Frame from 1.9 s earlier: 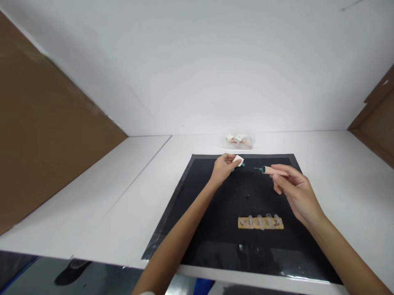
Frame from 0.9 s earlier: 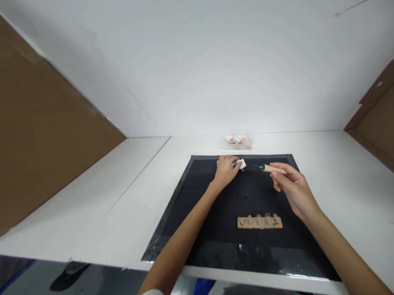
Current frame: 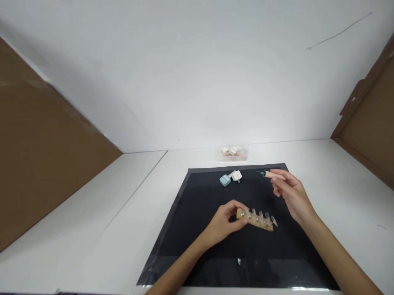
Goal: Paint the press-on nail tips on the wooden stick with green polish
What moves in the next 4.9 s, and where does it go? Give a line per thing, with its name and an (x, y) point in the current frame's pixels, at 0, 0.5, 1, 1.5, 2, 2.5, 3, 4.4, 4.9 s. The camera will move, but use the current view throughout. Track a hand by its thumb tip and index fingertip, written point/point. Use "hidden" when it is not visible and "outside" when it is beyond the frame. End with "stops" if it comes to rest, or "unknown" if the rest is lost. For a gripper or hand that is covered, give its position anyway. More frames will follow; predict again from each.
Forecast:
pink-handled nail polish brush: (273, 175) (267, 182) (262, 184) (259, 187) (262, 184) (263, 184) (264, 186) (258, 187) (252, 192)
wooden stick with press-on nail tips: (255, 220) (240, 215) (242, 217) (242, 218) (241, 222) (242, 223) (243, 223) (245, 223) (246, 221)
press-on nail tip on a metal stand: (244, 212) (242, 188) (238, 190) (241, 191) (242, 196) (244, 197) (246, 197) (241, 195) (239, 191)
left hand: (249, 221)/(246, 213) (240, 187)/(249, 190) (236, 196)/(243, 198) (238, 196)/(247, 199) (238, 198)/(244, 199) (240, 198)/(245, 200) (241, 199)/(246, 202) (240, 199)/(246, 199) (239, 197)/(243, 195)
right hand: (272, 176)/(270, 172) (266, 181)/(265, 181) (262, 183)/(260, 184) (259, 190)/(256, 187) (262, 188)/(260, 188) (262, 187)/(259, 190) (262, 187)/(259, 190) (254, 184)/(258, 189) (249, 187)/(255, 194)

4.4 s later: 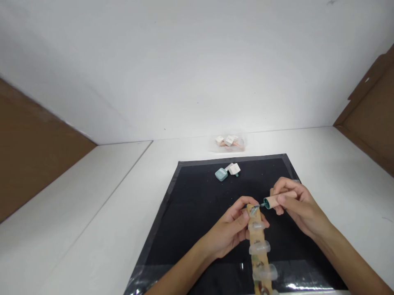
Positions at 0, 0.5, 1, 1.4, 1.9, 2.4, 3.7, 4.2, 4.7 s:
pink-handled nail polish brush: (278, 199) (267, 204) (266, 202) (286, 194) (283, 200) (287, 200) (282, 206) (284, 201) (282, 199)
wooden stick with press-on nail tips: (259, 249) (261, 246) (263, 243) (257, 245) (252, 250) (255, 248) (252, 249) (251, 248) (249, 246)
press-on nail tip on a metal stand: (254, 211) (251, 206) (247, 205) (252, 206) (256, 211) (259, 211) (262, 218) stops
left hand: (250, 213)/(255, 209) (249, 213)/(252, 205) (247, 211)/(249, 203) (247, 211)/(253, 204) (247, 212)/(257, 210) (250, 214)/(257, 210) (251, 218)/(259, 210) (250, 218)/(259, 209) (250, 213)/(259, 204)
right hand: (274, 196)/(275, 199) (264, 199)/(271, 206) (262, 208)/(270, 207) (281, 199)/(284, 196) (280, 206)/(276, 207) (282, 204)/(279, 211) (280, 208)/(279, 218) (280, 201)/(281, 212) (276, 200)/(276, 210)

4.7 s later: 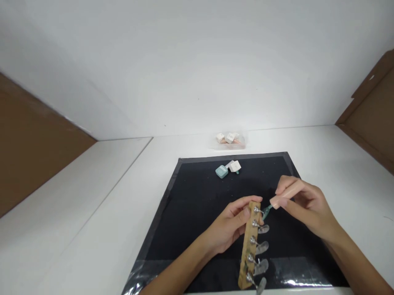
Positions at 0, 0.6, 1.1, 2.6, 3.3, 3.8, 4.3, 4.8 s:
pink-handled nail polish brush: (284, 196) (292, 193) (286, 202) (291, 202) (296, 194) (286, 176) (264, 189) (243, 187)
wooden stick with press-on nail tips: (250, 243) (247, 243) (246, 244) (247, 243) (246, 244) (247, 242) (214, 211) (224, 215)
press-on nail tip on a metal stand: (262, 212) (258, 203) (260, 205) (261, 205) (262, 197) (239, 194) (239, 194) (242, 197)
left hand: (251, 210)/(260, 201) (250, 203)/(261, 201) (253, 204)/(263, 204) (254, 203)/(264, 207) (251, 204)/(264, 207) (249, 202)/(259, 201) (216, 172)/(226, 171) (222, 181)/(231, 175)
right hand: (278, 197)/(278, 207) (280, 195)/(282, 201) (278, 202)/(275, 205) (279, 204)/(276, 210) (289, 195)/(286, 203) (276, 174)/(269, 171) (257, 195)/(255, 195) (240, 192)/(237, 192)

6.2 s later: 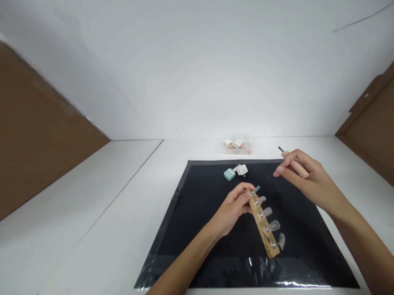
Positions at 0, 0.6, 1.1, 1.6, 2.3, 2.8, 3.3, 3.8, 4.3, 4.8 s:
pink-handled nail polish brush: (295, 164) (283, 189) (278, 192) (283, 192) (285, 191) (282, 193) (287, 189) (287, 186) (284, 175) (280, 182)
wooden stick with press-on nail tips: (262, 221) (252, 230) (254, 226) (252, 227) (251, 226) (249, 226) (249, 226) (250, 226) (254, 223) (256, 223)
press-on nail tip on a metal stand: (256, 190) (254, 194) (256, 199) (256, 198) (255, 199) (255, 198) (256, 199) (256, 199) (255, 194) (253, 192)
left hand: (258, 190)/(255, 192) (257, 193)/(254, 198) (260, 195)/(257, 200) (258, 195)/(255, 201) (257, 195)/(254, 202) (255, 196)/(253, 202) (256, 196)/(254, 202) (255, 196)/(253, 201) (256, 192)/(253, 197) (254, 190)/(251, 195)
right hand: (278, 167)/(286, 170) (282, 188)/(267, 190) (275, 191)/(267, 194) (278, 186)/(272, 195) (282, 191)/(271, 193) (280, 191)/(269, 194) (281, 186)/(273, 192) (283, 187)/(272, 186) (282, 178)/(279, 173) (279, 175)/(281, 191)

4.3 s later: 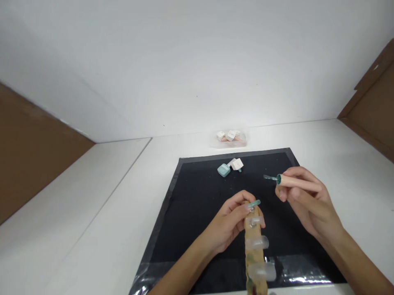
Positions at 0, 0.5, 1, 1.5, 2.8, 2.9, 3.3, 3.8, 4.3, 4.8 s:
pink-handled nail polish brush: (295, 182) (288, 190) (289, 190) (297, 204) (300, 196) (299, 195) (288, 202) (289, 200) (297, 179) (286, 184)
wooden stick with press-on nail tips: (255, 250) (258, 249) (259, 248) (271, 247) (264, 248) (263, 247) (270, 246) (270, 246) (261, 240) (269, 228)
press-on nail tip on a metal stand: (254, 205) (251, 202) (252, 203) (250, 206) (249, 211) (248, 211) (252, 211) (253, 211) (255, 194) (245, 191)
left hand: (256, 204)/(252, 208) (252, 201)/(250, 206) (248, 204)/(255, 197) (254, 216)/(256, 214) (251, 218)/(260, 210) (250, 216)/(259, 210) (253, 216)/(261, 207) (254, 215)/(262, 210) (248, 192)/(261, 200) (254, 205)/(257, 193)
right hand: (293, 188)/(286, 178) (287, 182)/(289, 201) (291, 181)/(290, 200) (291, 212)/(282, 206) (293, 202)/(284, 197) (287, 201)/(280, 193) (268, 216)/(270, 206) (272, 209)/(273, 202) (293, 180)/(283, 179) (290, 175)/(278, 182)

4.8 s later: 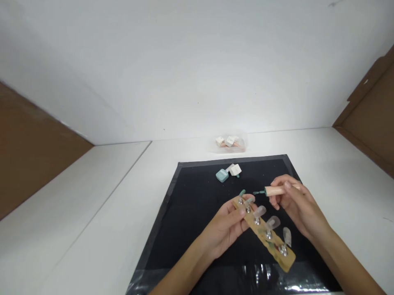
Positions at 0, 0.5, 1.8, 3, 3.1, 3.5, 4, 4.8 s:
pink-handled nail polish brush: (278, 190) (268, 199) (270, 202) (291, 213) (287, 209) (287, 214) (289, 213) (292, 223)
wooden stick with press-on nail tips: (263, 232) (267, 231) (269, 234) (250, 202) (250, 201) (250, 200) (257, 202) (257, 201)
press-on nail tip on a metal stand: (241, 196) (239, 200) (240, 204) (242, 211) stops
left hand: (249, 210)/(253, 198) (250, 217)/(250, 207) (248, 224)/(252, 209) (253, 217)/(248, 206) (254, 215)/(249, 206) (254, 215)/(251, 207) (254, 218)/(247, 207) (253, 216)/(246, 204)
right hand: (282, 181)/(272, 188) (271, 196)/(262, 198) (274, 205)/(266, 205) (287, 208)/(279, 210) (285, 207)/(277, 206) (283, 209)/(275, 211) (283, 209)/(278, 211) (285, 214)/(280, 222)

